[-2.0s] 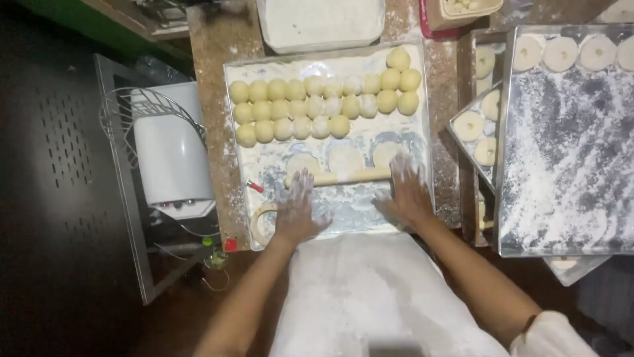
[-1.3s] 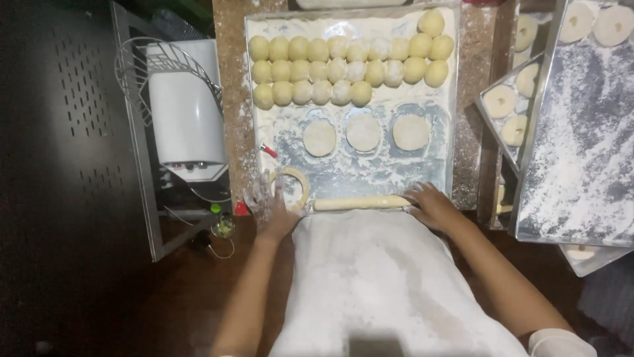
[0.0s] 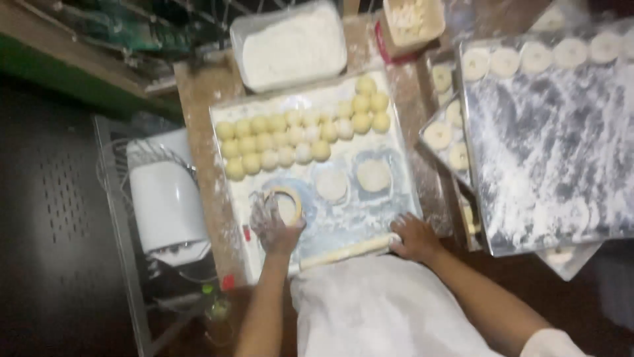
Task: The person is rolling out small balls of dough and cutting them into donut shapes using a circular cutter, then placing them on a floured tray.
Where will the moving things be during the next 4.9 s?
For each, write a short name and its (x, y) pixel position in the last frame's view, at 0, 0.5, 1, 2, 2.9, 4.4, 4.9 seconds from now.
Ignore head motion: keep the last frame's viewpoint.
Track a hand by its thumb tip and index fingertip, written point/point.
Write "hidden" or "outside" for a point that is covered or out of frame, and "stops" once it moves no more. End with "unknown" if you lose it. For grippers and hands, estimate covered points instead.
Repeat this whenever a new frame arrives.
wooden rolling pin: (349, 252) (364, 245) (364, 245) (356, 211) (357, 214) (353, 252) (353, 252)
wooden ring cutter: (280, 207) (269, 197) (269, 197) (269, 197) (266, 189) (338, 189) (321, 177)
round dough piece: (284, 207) (270, 192) stops
round dough piece: (332, 184) (337, 183) (333, 206) (334, 205) (334, 205) (342, 190) (322, 172)
round dough piece: (373, 176) (371, 172) (372, 197) (377, 195) stops
left hand: (303, 216)/(272, 196) (338, 182)/(337, 165) (331, 207)/(321, 197) (327, 231)/(330, 212) (287, 209)/(259, 184) (347, 200)/(338, 177) (339, 185)/(308, 166)
right hand: (388, 244)/(394, 231) (378, 180)/(376, 162) (379, 206)/(373, 190) (381, 215)/(379, 202) (360, 238)/(355, 209) (379, 249)/(384, 233) (379, 236)/(383, 225)

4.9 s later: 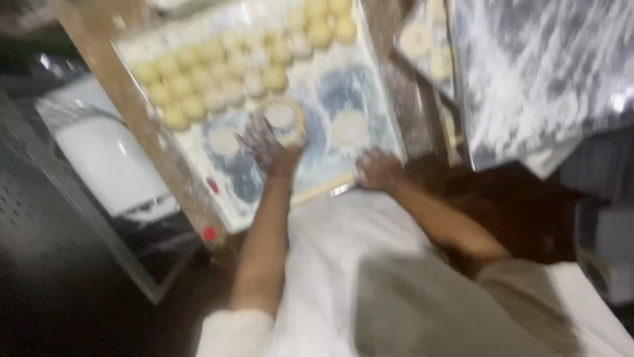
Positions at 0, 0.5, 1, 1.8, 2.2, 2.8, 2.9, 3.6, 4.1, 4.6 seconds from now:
wooden ring cutter: (280, 123) (273, 144) (334, 147) (362, 115) (363, 133) (365, 111) (376, 91) (360, 112) (372, 116) (359, 99)
round dough piece: (280, 116) (268, 139) (283, 123) stops
round dough piece: (349, 128) (349, 128) (349, 128) (363, 121) (362, 140) (358, 113) (372, 96) (353, 110) (369, 124) (356, 96)
left hand: (303, 128)/(261, 113) (298, 147)/(258, 130) (349, 173)/(326, 131) (366, 129)/(349, 114) (369, 157)/(363, 116) (375, 128)/(369, 97) (384, 113)/(379, 73) (378, 140)/(337, 100) (380, 142)/(373, 111) (367, 121)/(356, 87)
right hand: (356, 174)/(358, 162) (356, 183)/(357, 168) (354, 183)/(360, 165) (372, 184)/(376, 167) (352, 193)/(358, 184) (363, 176)/(371, 158) (369, 174)/(376, 155) (364, 177)/(370, 167) (362, 178)/(364, 167) (349, 203)/(356, 182)

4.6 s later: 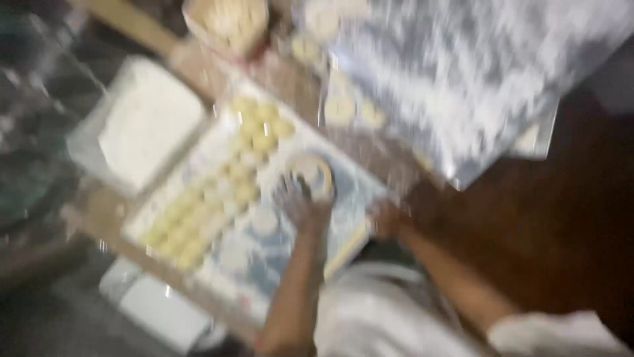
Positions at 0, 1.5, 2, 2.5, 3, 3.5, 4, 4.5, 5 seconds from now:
wooden ring cutter: (310, 178) (284, 221) (304, 208) (227, 269) (245, 239) (278, 246) (263, 299) (276, 292) (276, 292)
small red hole cutter: (244, 301) (244, 301) (244, 301) (244, 301) (244, 301) (244, 301) (249, 305) (254, 310) (260, 314)
round dough piece: (235, 261) (235, 261) (235, 261) (224, 272) (239, 237) (279, 250) (267, 238) stops
round dough piece: (263, 222) (279, 218) (308, 210) (291, 203) stops
left hand: (332, 186)/(298, 175) (308, 227)/(271, 222) (328, 219)/(285, 207) (249, 263)/(200, 284) (262, 239)/(233, 248) (298, 262)/(254, 253) (268, 307)/(226, 311) (234, 305)/(235, 304) (264, 323)/(261, 314)
right hand: (370, 248)/(367, 225) (376, 226)/(373, 206) (369, 222)/(370, 202) (366, 226)/(374, 209) (369, 203)/(372, 180) (366, 227)/(374, 213) (362, 230)/(371, 218) (358, 228)/(369, 216) (358, 228)/(366, 217)

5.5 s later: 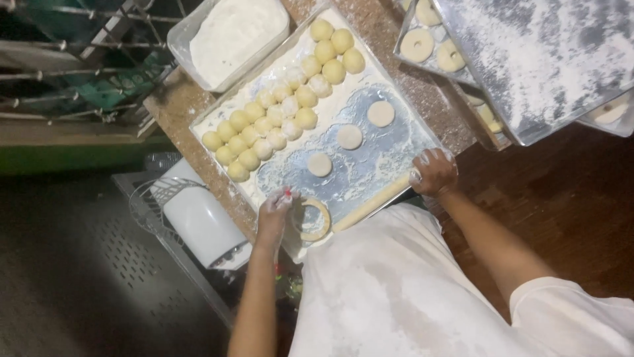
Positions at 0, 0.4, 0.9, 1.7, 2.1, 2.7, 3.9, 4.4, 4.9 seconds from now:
small red hole cutter: (287, 193) (299, 178) (316, 168) (315, 166) (335, 146) (351, 135) (381, 113) (361, 150) (366, 178)
left hand: (289, 202)/(284, 189) (305, 181)/(306, 173) (318, 164)/(327, 166) (317, 162)/(324, 163) (343, 138)/(349, 142) (358, 131)/(362, 135) (391, 104)/(396, 109) (372, 141)/(376, 147) (341, 160)/(322, 143)
right hand: (408, 173)/(420, 165) (412, 167)/(421, 166) (413, 166)/(423, 164) (411, 168)/(419, 164) (414, 167)/(421, 163) (414, 166)/(421, 164) (416, 170)/(417, 163) (406, 154)/(414, 139) (390, 127)/(387, 105)

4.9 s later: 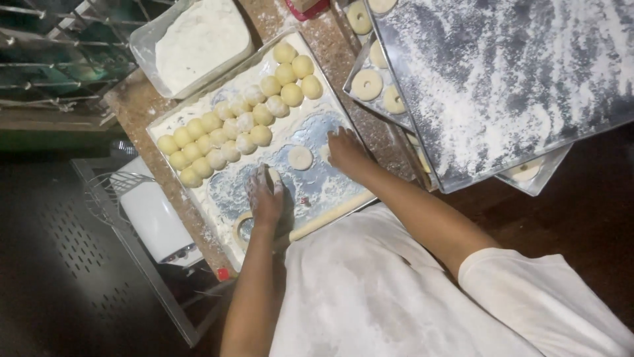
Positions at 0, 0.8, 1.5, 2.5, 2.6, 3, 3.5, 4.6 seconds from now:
round dough piece: (271, 179) (279, 211) (292, 214) (301, 201) (301, 194) (395, 94) (413, 62) (407, 61)
round dough piece: (332, 152) (328, 164) (406, 21) (398, 33) (396, 28) (396, 28) (396, 28) (391, 28)
left hand: (278, 185)/(263, 166) (280, 212)/(274, 206) (294, 213)/(288, 198) (291, 197)/(297, 191) (290, 190)/(295, 185) (357, 99)/(362, 81) (302, 166)/(304, 155) (294, 172)/(296, 161)
right hand: (332, 157)/(331, 136) (331, 167)/(322, 154) (405, 32)/(413, 9) (411, 49)/(391, 17) (417, 28)/outside (431, 67)/(405, 72) (411, 81)/(405, 47) (398, 45)/(384, 8)

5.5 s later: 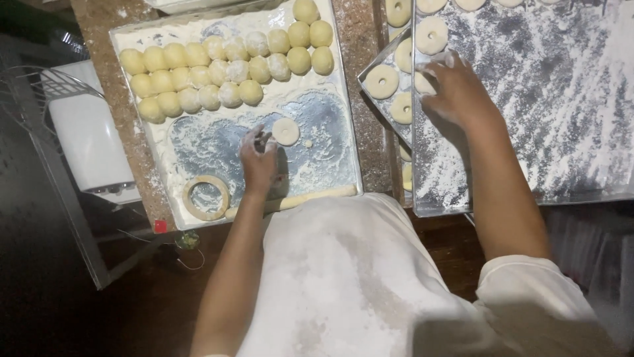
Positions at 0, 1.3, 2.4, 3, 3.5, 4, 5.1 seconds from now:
round dough piece: (285, 131) (238, 157) (213, 188) (219, 172) (250, 141) (419, 117) (425, 121)
left hand: (274, 142)/(264, 126) (235, 159)/(229, 143) (185, 190)/(188, 185) (196, 172)/(201, 168) (232, 138)/(235, 129) (282, 128)/(285, 108) (270, 167)/(272, 144)
right hand: (426, 101)/(418, 66) (315, 148)/(308, 134) (248, 193)/(252, 188) (288, 34)/(277, 30) outside (435, 109)/(428, 95) (422, 145)/(427, 115)

